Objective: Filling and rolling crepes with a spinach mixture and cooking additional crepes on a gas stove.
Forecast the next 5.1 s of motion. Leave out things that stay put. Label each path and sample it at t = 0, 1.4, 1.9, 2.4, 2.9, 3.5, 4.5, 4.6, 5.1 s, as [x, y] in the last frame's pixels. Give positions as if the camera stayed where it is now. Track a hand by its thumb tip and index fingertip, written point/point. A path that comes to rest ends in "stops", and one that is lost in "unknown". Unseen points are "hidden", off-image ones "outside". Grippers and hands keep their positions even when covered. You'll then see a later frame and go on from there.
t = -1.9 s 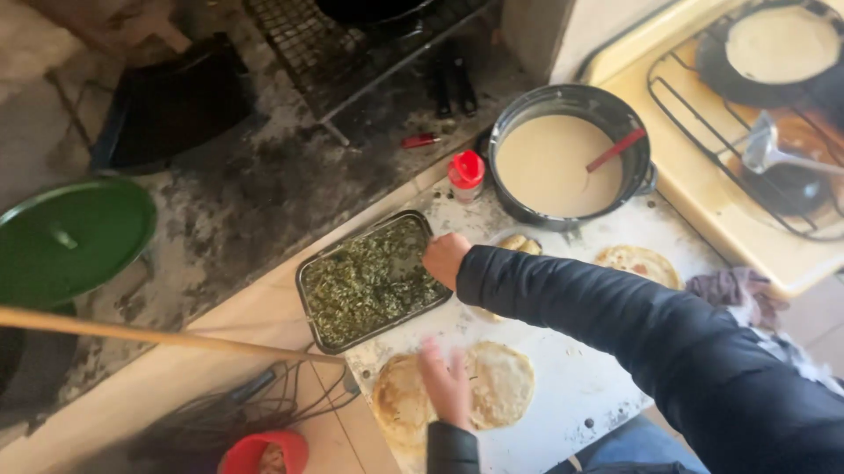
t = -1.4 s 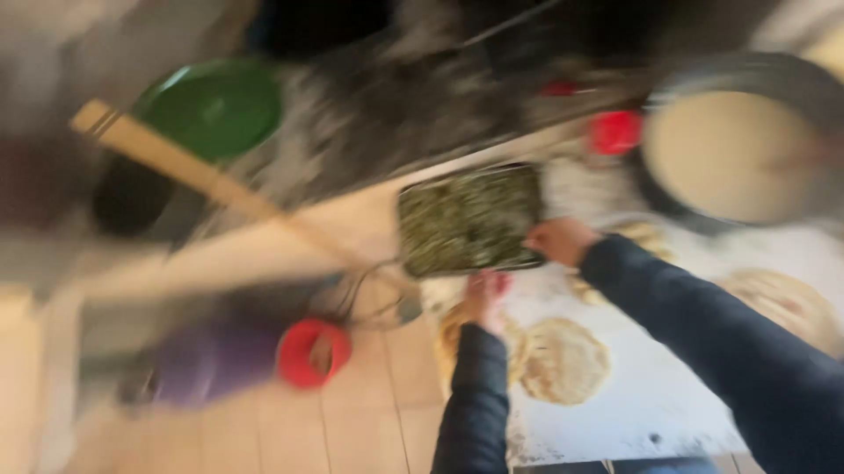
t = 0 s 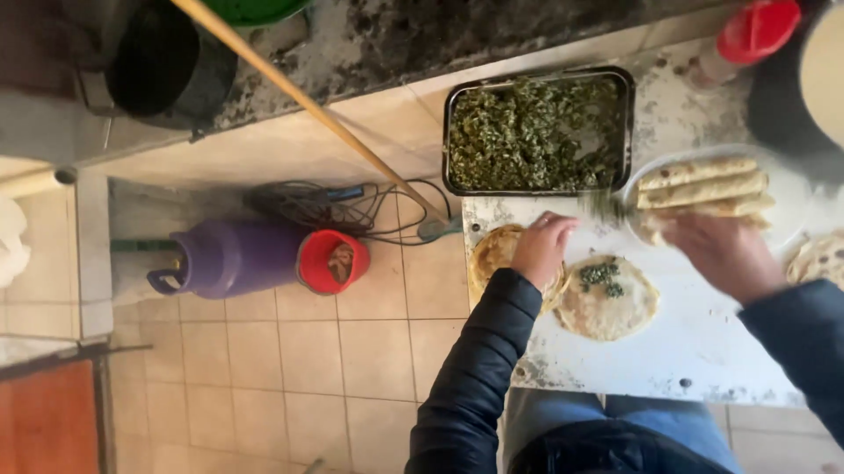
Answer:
white-handled spoon: [629, 212] [641, 266] [657, 291] [610, 160] [619, 194] stops
pale crepe for spinach roll: [607, 298] [607, 298] [607, 298] [607, 298] [604, 305] [610, 306] [604, 315] [603, 314] [606, 322]
left hand: [570, 233]/[579, 227] [596, 276]/[594, 270] [602, 301]/[579, 244] [595, 290]/[599, 259] [597, 292]/[601, 271] [606, 275]/[611, 251] [596, 302]/[598, 281] [597, 305]/[599, 284] [592, 319]/[596, 315]
right hand: [667, 247]/[662, 229] [669, 287]/[661, 269] [681, 317]/[674, 298] [640, 179]/[641, 168] [617, 296]/[618, 282] [641, 295]/[641, 288] [620, 302]/[626, 285] [620, 307]/[623, 288] [615, 322]/[618, 308]

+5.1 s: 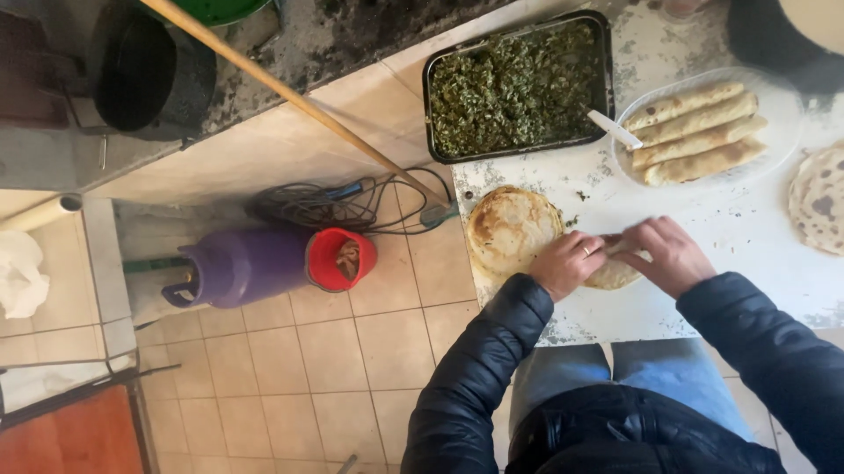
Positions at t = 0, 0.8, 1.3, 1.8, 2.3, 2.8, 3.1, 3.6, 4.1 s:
left hand: [597, 259]/[600, 255] [581, 242]/[582, 222] [585, 212]/[586, 193] [569, 219]/[576, 218] [581, 221]/[587, 218] [594, 234]/[600, 220] [599, 246]/[602, 225] [605, 246]/[612, 236] [598, 249]/[609, 240]
right hand: [620, 259]/[622, 244] [616, 244]/[614, 224] [615, 251]/[611, 227] [614, 251]/[610, 229] [615, 245]/[613, 221] [616, 246]/[613, 226] [620, 245]/[618, 227] [630, 253]/[628, 235] [629, 258]/[626, 246]

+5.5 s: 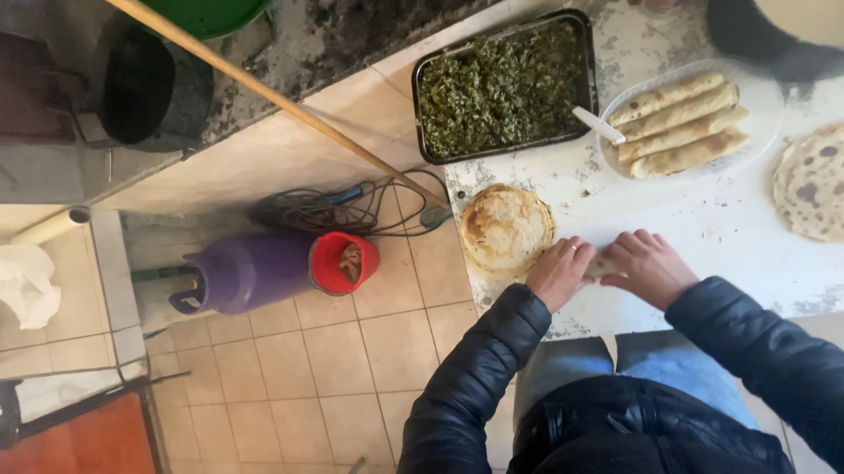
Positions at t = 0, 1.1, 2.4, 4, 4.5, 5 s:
pale crepe for spinach roll: [600, 266] [679, 161] [687, 158] stops
golden-brown crepe: [506, 229] [506, 229] [508, 221] [600, 259] [615, 253] [615, 253]
left hand: [591, 277]/[591, 253] [667, 171]/[664, 152] [480, 219]/[463, 205] [564, 218]/[567, 212] outside outside
right hand: [604, 281]/[608, 254] [700, 161]/[705, 143] [526, 206]/[528, 196] outside outside outside

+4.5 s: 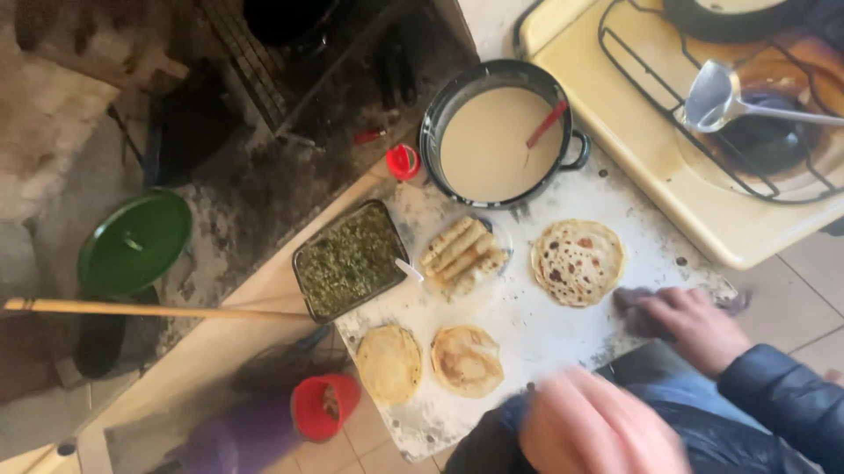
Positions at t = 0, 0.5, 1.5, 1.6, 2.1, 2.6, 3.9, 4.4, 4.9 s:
metal spatula: [778, 113] [778, 113] outside outside outside outside outside outside outside
left hand: [615, 384]/[608, 386] [791, 410]/[808, 427] outside outside outside outside outside outside outside
right hand: [663, 321]/[638, 290] [766, 223]/[771, 191] outside outside outside outside outside outside outside

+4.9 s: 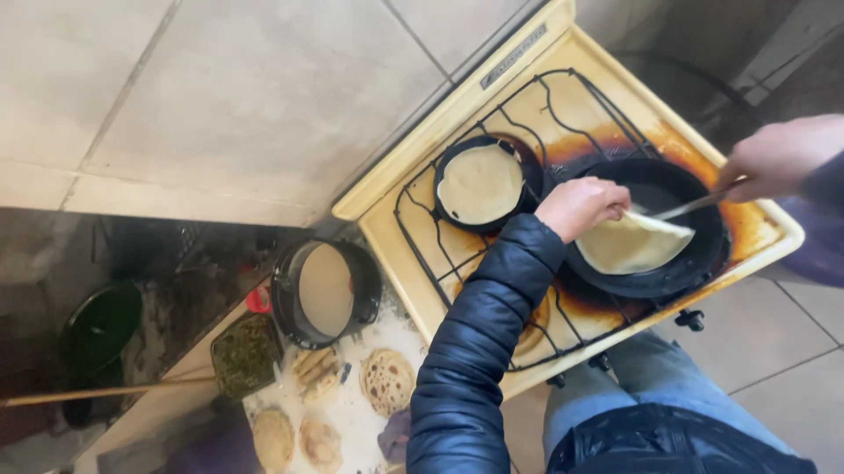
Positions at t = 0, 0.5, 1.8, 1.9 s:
metal spatula: [679, 211] [682, 202] [661, 139] [562, 123]
large pale crepe: [630, 242] [623, 229] [614, 224] [604, 231]
left hand: [619, 208]/[622, 201] [620, 201]/[621, 192] [627, 273]/[636, 241] [604, 289]/[606, 261]
right hand: [747, 187]/[736, 180] [753, 202]/[732, 193] [766, 195]/[761, 177] [636, 152]/[623, 130]

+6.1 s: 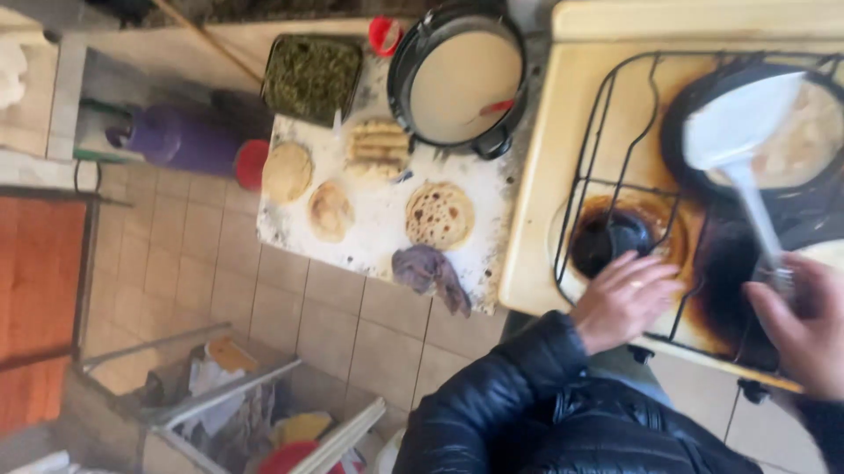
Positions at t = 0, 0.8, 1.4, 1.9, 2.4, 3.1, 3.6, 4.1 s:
golden-brown crepe: [330, 211] [330, 211] [330, 211] [330, 211] [330, 211] [332, 211] [329, 217] [319, 193]
purple cloth: [430, 274] [409, 277] [448, 276] [426, 275] [426, 275] hidden hidden hidden
left hand: [664, 296]/[673, 275] [407, 278]/[405, 253] [426, 228]/[419, 206] [425, 197]/[422, 194] [411, 209]/[410, 200] [321, 207]/[312, 184] [308, 207]/[309, 198] [304, 220]/[307, 214]

